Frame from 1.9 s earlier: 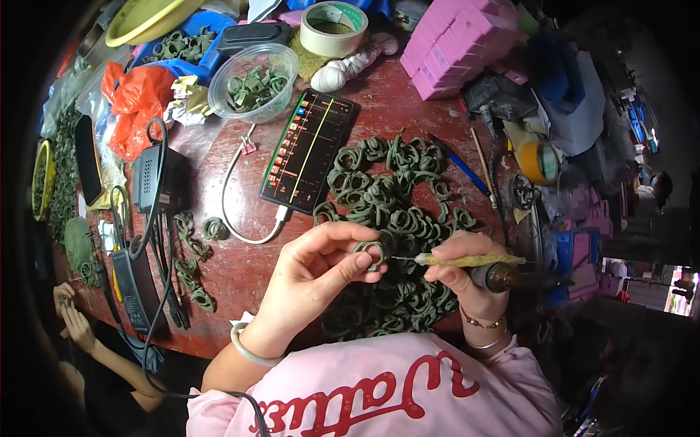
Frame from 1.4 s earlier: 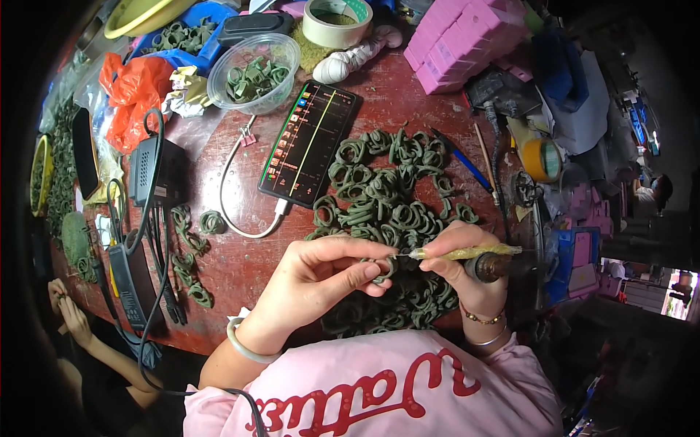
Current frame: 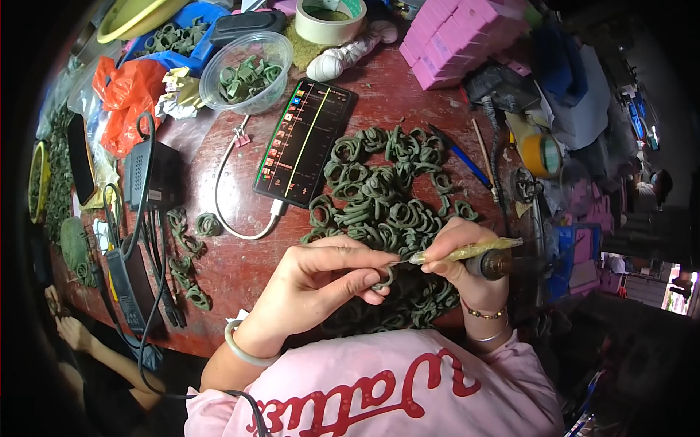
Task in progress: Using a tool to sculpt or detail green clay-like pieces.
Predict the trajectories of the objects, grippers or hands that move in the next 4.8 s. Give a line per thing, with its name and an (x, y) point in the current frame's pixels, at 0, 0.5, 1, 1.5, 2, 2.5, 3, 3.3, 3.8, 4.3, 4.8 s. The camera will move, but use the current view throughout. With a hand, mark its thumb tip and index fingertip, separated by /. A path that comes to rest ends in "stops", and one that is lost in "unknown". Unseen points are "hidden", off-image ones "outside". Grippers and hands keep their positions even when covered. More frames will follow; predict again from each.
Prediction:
green wax ring: (383, 277) (383, 276) (383, 275) (349, 237) (330, 230) (330, 227) (330, 227) (329, 225) (327, 222) (334, 222) (336, 229)
yellow-wrapped carving tool: (467, 251) (472, 261) (469, 249) (487, 250) (467, 256) (458, 254) (454, 254) (456, 254) (470, 256) (464, 254) (457, 254)
black soldering iron: (490, 263) (497, 277) (490, 261) (489, 269) (430, 255) (418, 257) (414, 255) (415, 254) (431, 252) (422, 244) (414, 245)
left hand: (374, 276)/(393, 257) (373, 275)/(392, 256) (374, 275)/(392, 256) (339, 240)/(340, 214) (318, 231)/(321, 204) stops
right hand: (422, 268)/(425, 259) (426, 275)/(430, 262) (426, 266)/(429, 254) (445, 258)/(456, 222) (416, 277)/(439, 231) (406, 277)/(430, 236) (402, 275)/(424, 237) (403, 275)/(427, 235) (416, 269)/(444, 231) (411, 263)/(437, 230) (407, 263)/(432, 232)

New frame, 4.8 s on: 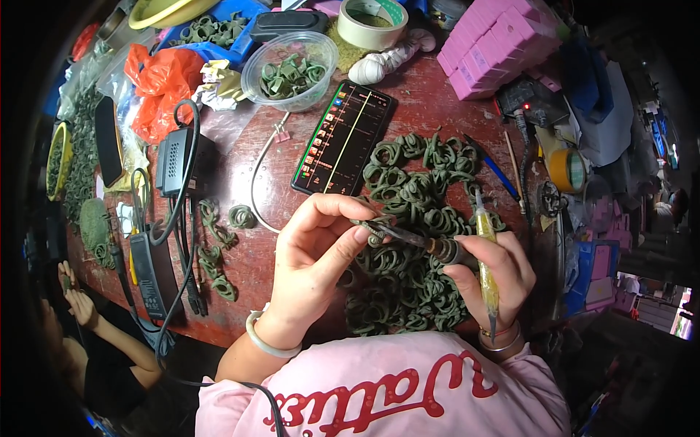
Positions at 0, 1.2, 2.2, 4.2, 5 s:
green wax ring: (374, 231) (376, 229) (374, 230) (416, 277) (404, 259)
yellow-wrapped carving tool: (486, 261) (487, 262) (488, 263) (498, 270) (514, 243)
black soldering iron: (446, 250) (447, 253) (448, 250) (513, 297) (532, 267)
left hand: (366, 233)/(363, 212) (366, 234)/(363, 214) (365, 231)/(357, 211) (408, 279)/(423, 254) (396, 262)/(407, 229)
right hand: (437, 268)/(464, 239) (436, 270)/(464, 238) (438, 267)/(466, 238) (451, 276)/(458, 267) (482, 249)/(487, 234)

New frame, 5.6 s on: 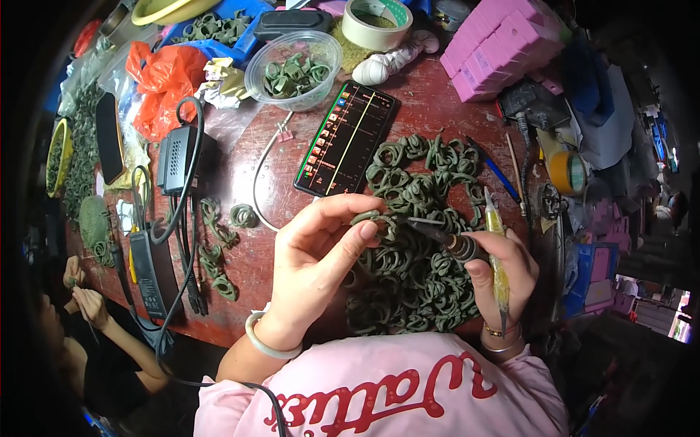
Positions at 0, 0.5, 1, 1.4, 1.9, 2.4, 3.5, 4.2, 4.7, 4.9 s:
green wax ring: (375, 224) (369, 227) (369, 222) (389, 231) (414, 256) (418, 273) (426, 294) (396, 244) (407, 254) (410, 257)
yellow-wrapped carving tool: (498, 259) (498, 259) (488, 259) (504, 254) (510, 267) (500, 267) (504, 268) (517, 254) (497, 272) (494, 279)
black soldering iron: (464, 247) (464, 246) (453, 246) (476, 252) (527, 291) (512, 291) (521, 289) (533, 274) (509, 295) (499, 303)
left hand: (369, 232)/(370, 201) (365, 233)/(363, 209) (366, 233)/(369, 202) (380, 239)/(383, 207) (407, 263)/(418, 242) (411, 271)/(424, 256) (421, 287)/(437, 273) (383, 240)/(397, 222) (401, 257)/(410, 239) (402, 257)/(410, 242)
right hand: (455, 262)/(472, 234) (455, 259)/(472, 233) (444, 260)/(465, 234) (458, 266)/(480, 232) (475, 273)/(477, 257) (457, 277)/(461, 263) (461, 282)/(463, 267) (482, 260)/(489, 241) (448, 278)/(460, 258) (442, 278)/(452, 261)

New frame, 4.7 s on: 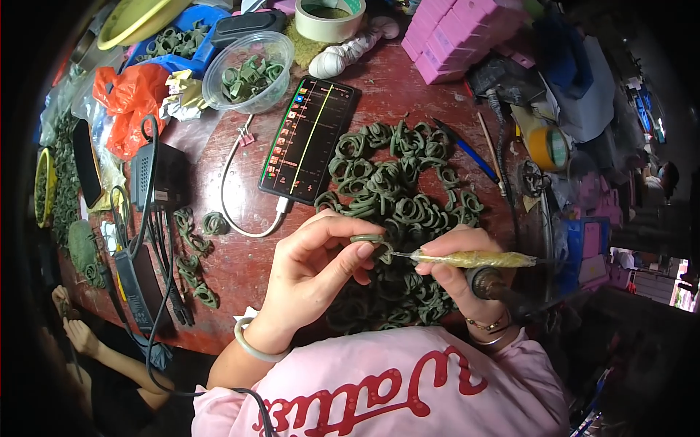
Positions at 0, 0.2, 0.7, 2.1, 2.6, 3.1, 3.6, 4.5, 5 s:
green wax ring: (374, 247) (377, 250) (385, 271) (334, 233) (333, 235) (331, 232) (310, 227) (313, 222) (326, 214)
yellow-wrapped carving tool: (472, 259) (470, 266) (476, 257) (460, 253) (456, 253) (460, 252) (470, 252) (464, 254) (478, 250)
black soldering iron: (488, 283) (478, 292) (486, 284) (420, 253) (415, 250) (416, 250) (432, 250) (422, 248) (439, 237)
left hand: (368, 250)/(377, 231) (369, 251)/(377, 234) (373, 259)/(384, 246) (334, 242)/(324, 219) (332, 241)/(325, 224) (327, 234)/(319, 219) (304, 239)/(305, 207) (316, 237)/(314, 212) (327, 232)/(328, 218)
right hand: (420, 269)/(430, 247) (414, 269)/(422, 251) (425, 258)/(431, 244) (407, 273)/(429, 233) (403, 269)/(426, 231) (406, 269)/(429, 231) (417, 270)/(443, 228) (409, 267)/(434, 230) (426, 254)/(450, 221)

